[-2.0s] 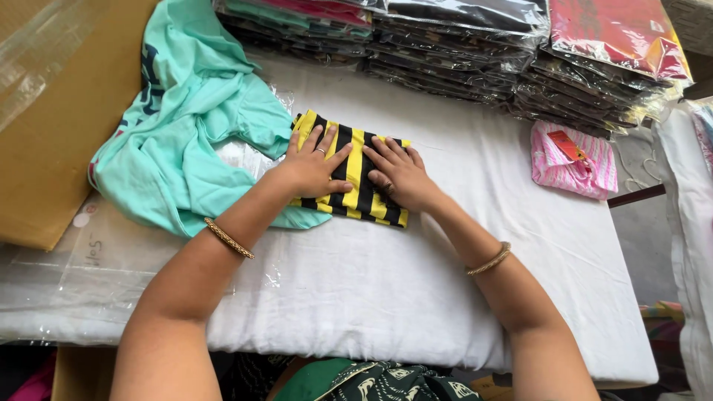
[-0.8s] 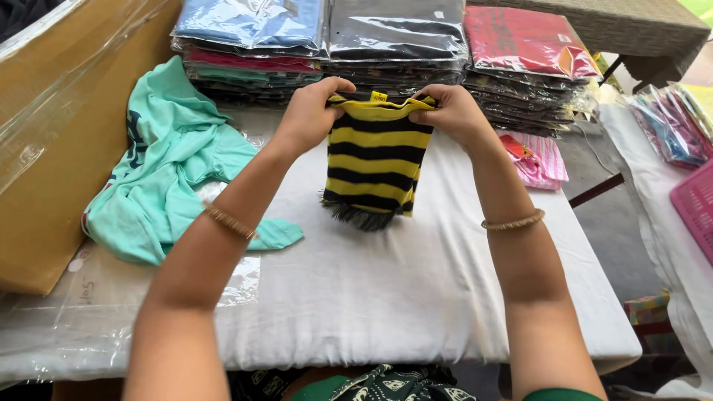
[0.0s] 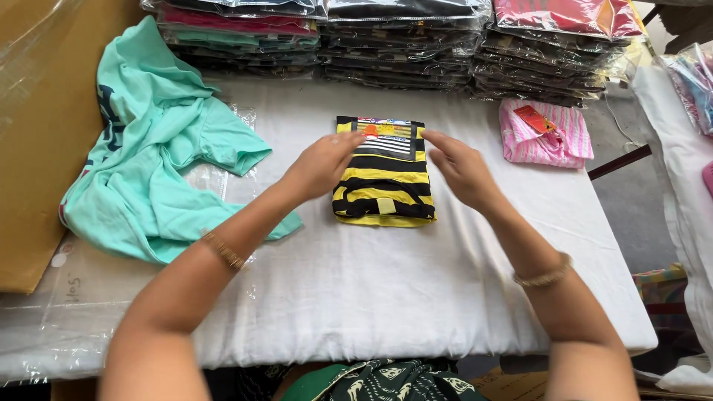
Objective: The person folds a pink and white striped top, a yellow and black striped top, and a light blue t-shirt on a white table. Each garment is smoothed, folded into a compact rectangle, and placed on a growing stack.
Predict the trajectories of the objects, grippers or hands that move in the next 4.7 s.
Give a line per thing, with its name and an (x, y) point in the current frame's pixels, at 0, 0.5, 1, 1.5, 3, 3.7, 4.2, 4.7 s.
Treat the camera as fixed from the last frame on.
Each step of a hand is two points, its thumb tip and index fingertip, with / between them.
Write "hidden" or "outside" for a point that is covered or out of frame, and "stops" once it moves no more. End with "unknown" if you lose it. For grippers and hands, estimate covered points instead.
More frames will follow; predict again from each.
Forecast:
yellow and black striped top: (382, 173) (382, 173) (383, 174) (385, 170) (377, 186) (436, 182) (556, 149) (557, 150)
pink and white striped top: (544, 134) (544, 134) (544, 134) (544, 134) (387, 177) (432, 154) (550, 141) (552, 146)
left hand: (351, 157)/(362, 139) (386, 167)/(378, 135) (350, 148)/(336, 126) (366, 169)/(366, 126) (351, 170)/(345, 126) (398, 146)/(412, 104) (524, 127)/(511, 96) (528, 160)/(515, 126)
right hand: (430, 154)/(423, 134) (394, 157)/(400, 130) (408, 158)/(421, 150) (456, 139)/(480, 102) (431, 148)/(435, 146) (450, 153)/(454, 137) (574, 129)/(574, 125) (573, 145)/(585, 126)

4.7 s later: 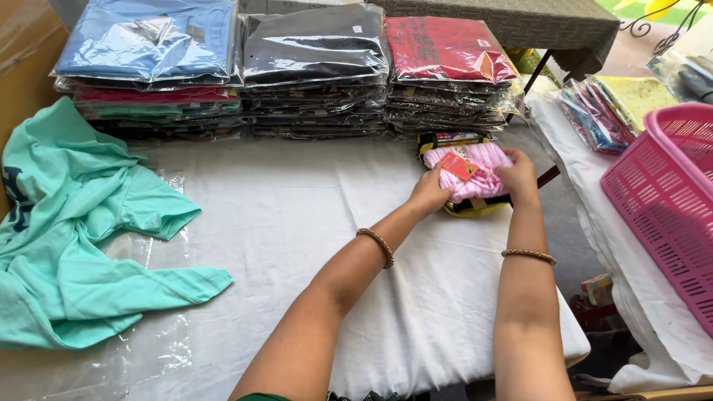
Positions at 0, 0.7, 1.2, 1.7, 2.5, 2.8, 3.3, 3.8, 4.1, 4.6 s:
yellow and black striped top: (463, 178) (445, 182) stops
pink and white striped top: (469, 173) (473, 169) (449, 183) stops
light turquoise t-shirt: (76, 228) (76, 228) (144, 223) (317, 241) (223, 169) (268, 166) (142, 212) (268, 215) (268, 215) (266, 210)
left hand: (453, 188)/(438, 158) (330, 277)/(339, 237) (232, 182)/(235, 164) (344, 233)/(323, 164) (179, 98)/(155, 84) (205, 115)/(179, 89) outside (166, 150)/(137, 110) (168, 311)/(184, 267) (105, 285)/(124, 267)
right hand: (493, 168)/(501, 150) (429, 164)/(436, 144) (331, 177)/(315, 177) (386, 183)/(374, 182) (345, 189)/(352, 162) (315, 215)/(313, 193) (508, 146)/(506, 148) (453, 128)/(457, 110) (425, 188)/(413, 173) (422, 247)/(425, 234)

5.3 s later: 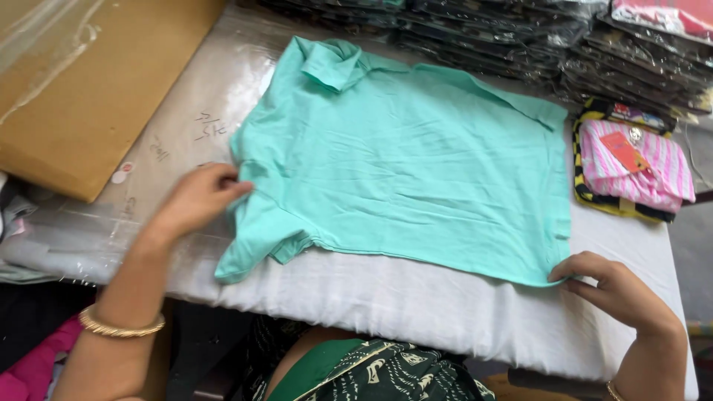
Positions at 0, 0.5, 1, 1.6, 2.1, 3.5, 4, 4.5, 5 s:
light turquoise t-shirt: (401, 167) (400, 177) (413, 147) (405, 145) (409, 143) (398, 147) (390, 146) (407, 137) (386, 153)
left hand: (244, 186)/(238, 181) (228, 196)/(236, 182) (239, 159)/(255, 141) (240, 122)/(236, 128) (238, 155)/(247, 139) (327, 104)/(336, 67) (308, 57)/(302, 58) outside (268, 75)/(260, 67)
right hand: (562, 287)/(555, 278) (572, 292)/(566, 282) (555, 216)/(552, 211) (559, 205)/(559, 196) (556, 229)/(563, 188) (483, 226)/(482, 192) (521, 123)/(521, 117) (555, 105)/(553, 100) (525, 175)/(522, 163)

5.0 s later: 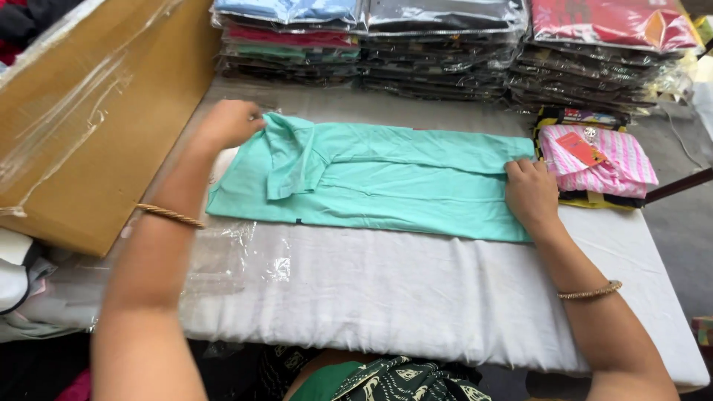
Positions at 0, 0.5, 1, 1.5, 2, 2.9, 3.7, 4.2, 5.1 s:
left hand: (265, 127)/(258, 121) (308, 109)/(304, 102) (255, 113)/(259, 116) (295, 121)/(296, 102) (239, 98)/(237, 96) (250, 103)/(244, 102) (269, 125)/(261, 89) (276, 133)/(269, 122) (260, 112)/(250, 99)

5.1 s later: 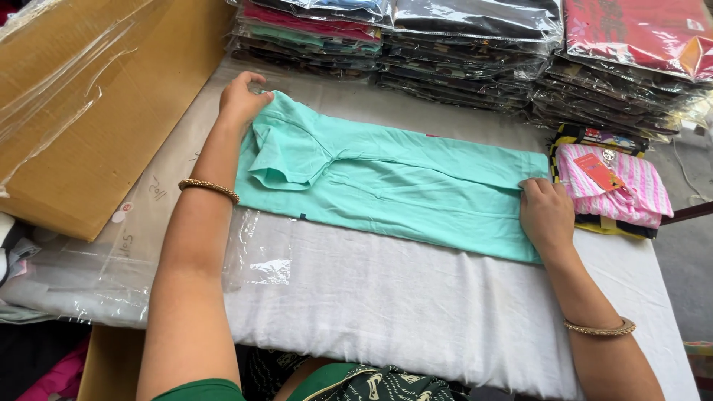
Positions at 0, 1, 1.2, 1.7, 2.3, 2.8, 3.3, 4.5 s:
light turquoise t-shirt: (392, 186) (384, 188) (387, 188) (391, 184) (414, 198) (417, 197) (422, 208) (396, 186)
left hand: (271, 99)/(262, 83) (282, 119)/(280, 100) (251, 103)/(258, 91) (274, 105)/(269, 92) (289, 190)/(270, 147) (290, 255)/(304, 243) (287, 254)/(307, 238) (276, 154)/(270, 129)
right hand: (524, 193)/(523, 186) (486, 170)/(501, 149) (485, 169)/(501, 148) (490, 167)/(506, 146) (335, 151)/(330, 136) (387, 166)/(381, 155) (416, 180)/(399, 159) (360, 172)/(343, 146)

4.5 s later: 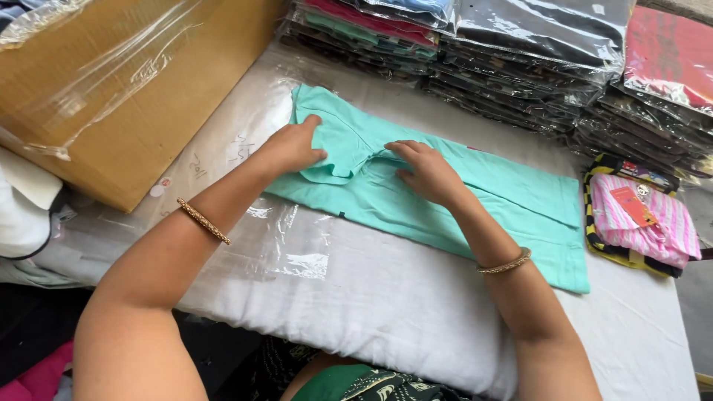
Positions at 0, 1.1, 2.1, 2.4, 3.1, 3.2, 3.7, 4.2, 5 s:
light turquoise t-shirt: (429, 192) (426, 183) (417, 174) (425, 178) (428, 193) stops
left hand: (319, 148)/(314, 122) (330, 108)/(332, 105) (347, 56)/(330, 34) (322, 71)/(323, 61) (304, 92)/(295, 73) (310, 97)/(301, 73) (313, 97)/(315, 86) (336, 117)/(335, 95) (391, 171)/(399, 144)
right hand: (400, 175)/(387, 147) (459, 179)/(460, 160) (554, 142)/(561, 129) (573, 169)/(576, 162) (556, 211)/(552, 202) (557, 210)/(553, 202) (573, 205)/(566, 195) (485, 171)/(503, 152) (479, 193)/(487, 168)

